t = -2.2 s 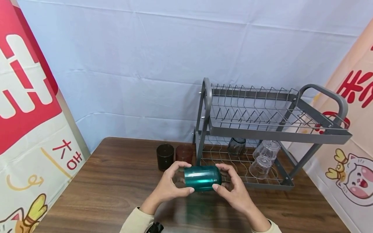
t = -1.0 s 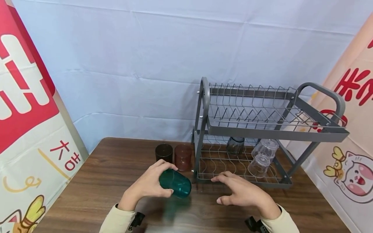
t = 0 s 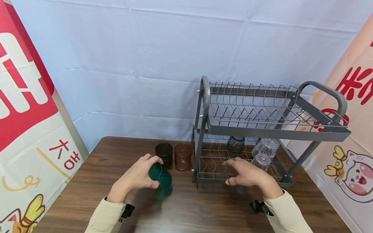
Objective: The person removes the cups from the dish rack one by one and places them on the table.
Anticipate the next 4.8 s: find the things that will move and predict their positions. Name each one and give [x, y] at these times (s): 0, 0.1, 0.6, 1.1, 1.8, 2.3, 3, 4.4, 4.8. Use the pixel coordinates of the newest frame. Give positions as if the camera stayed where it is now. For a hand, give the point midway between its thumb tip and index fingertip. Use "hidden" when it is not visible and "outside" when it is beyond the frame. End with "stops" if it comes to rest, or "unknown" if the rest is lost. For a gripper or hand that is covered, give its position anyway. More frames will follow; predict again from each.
teal glass cup: [160, 176] [159, 176] [154, 176] [150, 170] [147, 162] [145, 160] stops
left hand: [165, 174] [163, 173] [158, 170] [154, 161] [153, 155] [151, 152] [153, 150] [150, 148] [149, 148]
right hand: [228, 173] [228, 172] [231, 163] [232, 155] [233, 144] [232, 138] [233, 138] unknown

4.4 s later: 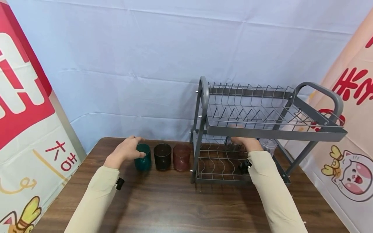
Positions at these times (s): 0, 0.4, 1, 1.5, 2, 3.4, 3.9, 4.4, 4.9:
smoky gray glass cup: hidden [231, 144] [232, 147] [232, 152] [232, 157] [225, 167] [221, 169] [218, 170] [211, 171]
left hand: [150, 147] [149, 147] [153, 155] [157, 163] [163, 170] [178, 181] [186, 180] [191, 178] [193, 176]

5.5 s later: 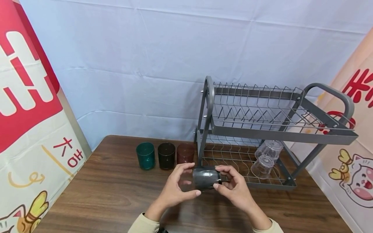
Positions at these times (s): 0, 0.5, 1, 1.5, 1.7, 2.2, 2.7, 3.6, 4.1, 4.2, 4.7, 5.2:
smoky gray glass cup: [207, 178] [205, 180] [203, 180] [183, 182] [179, 181] [178, 176] [177, 174] [182, 171] [185, 172] [185, 172] [187, 173] [188, 174]
left hand: [201, 177] [201, 178] [199, 178] [189, 177] [186, 177] [185, 172] [186, 171] [191, 170] [194, 170] [194, 170] stops
right hand: [220, 177] [218, 181] [217, 180] [219, 188] [223, 191] [232, 186] [238, 179] [246, 170] [253, 163] [254, 163] [257, 161] [258, 161]

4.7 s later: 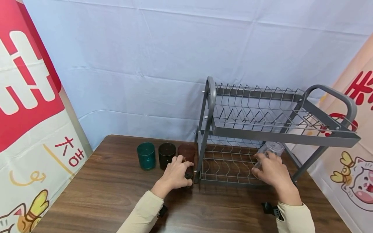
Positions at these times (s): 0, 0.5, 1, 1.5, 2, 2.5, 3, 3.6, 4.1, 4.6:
small clear glass cup: [260, 166] [261, 167] [261, 168] [261, 168] [261, 168] [260, 167] [257, 169] [250, 172] [239, 175] [230, 176]
left hand: [197, 172] [197, 172] [197, 172] [197, 173] [196, 172] [195, 166] [197, 171] [203, 174] [207, 179] [208, 178]
right hand: [258, 162] [259, 163] [262, 163] [263, 162] [263, 163] [264, 160] [261, 163] [255, 167] [246, 171] [239, 173]

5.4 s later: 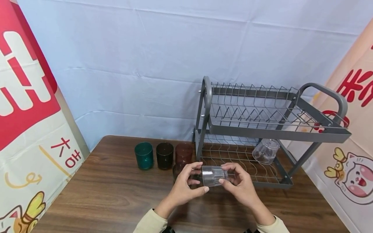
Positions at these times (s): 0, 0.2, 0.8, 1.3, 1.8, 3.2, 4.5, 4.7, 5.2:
small clear glass cup: [214, 176] [212, 177] [209, 178] [198, 182] [191, 184] [169, 181] [164, 172] stops
left hand: [209, 175] [209, 175] [205, 177] [200, 179] [198, 180] [179, 180] [173, 171] stops
right hand: [226, 176] [223, 176] [223, 175] [221, 181] [227, 176] [246, 163] [264, 147] [264, 145] [265, 141]

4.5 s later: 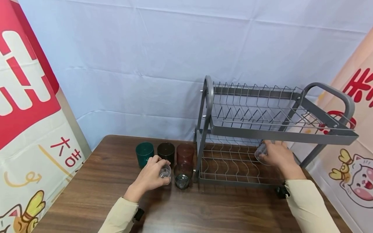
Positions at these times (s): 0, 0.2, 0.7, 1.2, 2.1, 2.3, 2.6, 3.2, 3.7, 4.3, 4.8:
large clear glass cup: [265, 153] [264, 153] [265, 153] [265, 153] [265, 152] [265, 152] [264, 153] [257, 157] [250, 160] [241, 164] [234, 167]
left hand: [174, 171] [175, 171] [176, 171] [176, 171] [174, 165] [174, 165] [175, 167] [178, 171] [182, 173] [187, 175] [193, 177]
right hand: [266, 148] [267, 146] [268, 142] [268, 141] [268, 141] [268, 140] [268, 140] [260, 147] [254, 152] [246, 157] [239, 161]

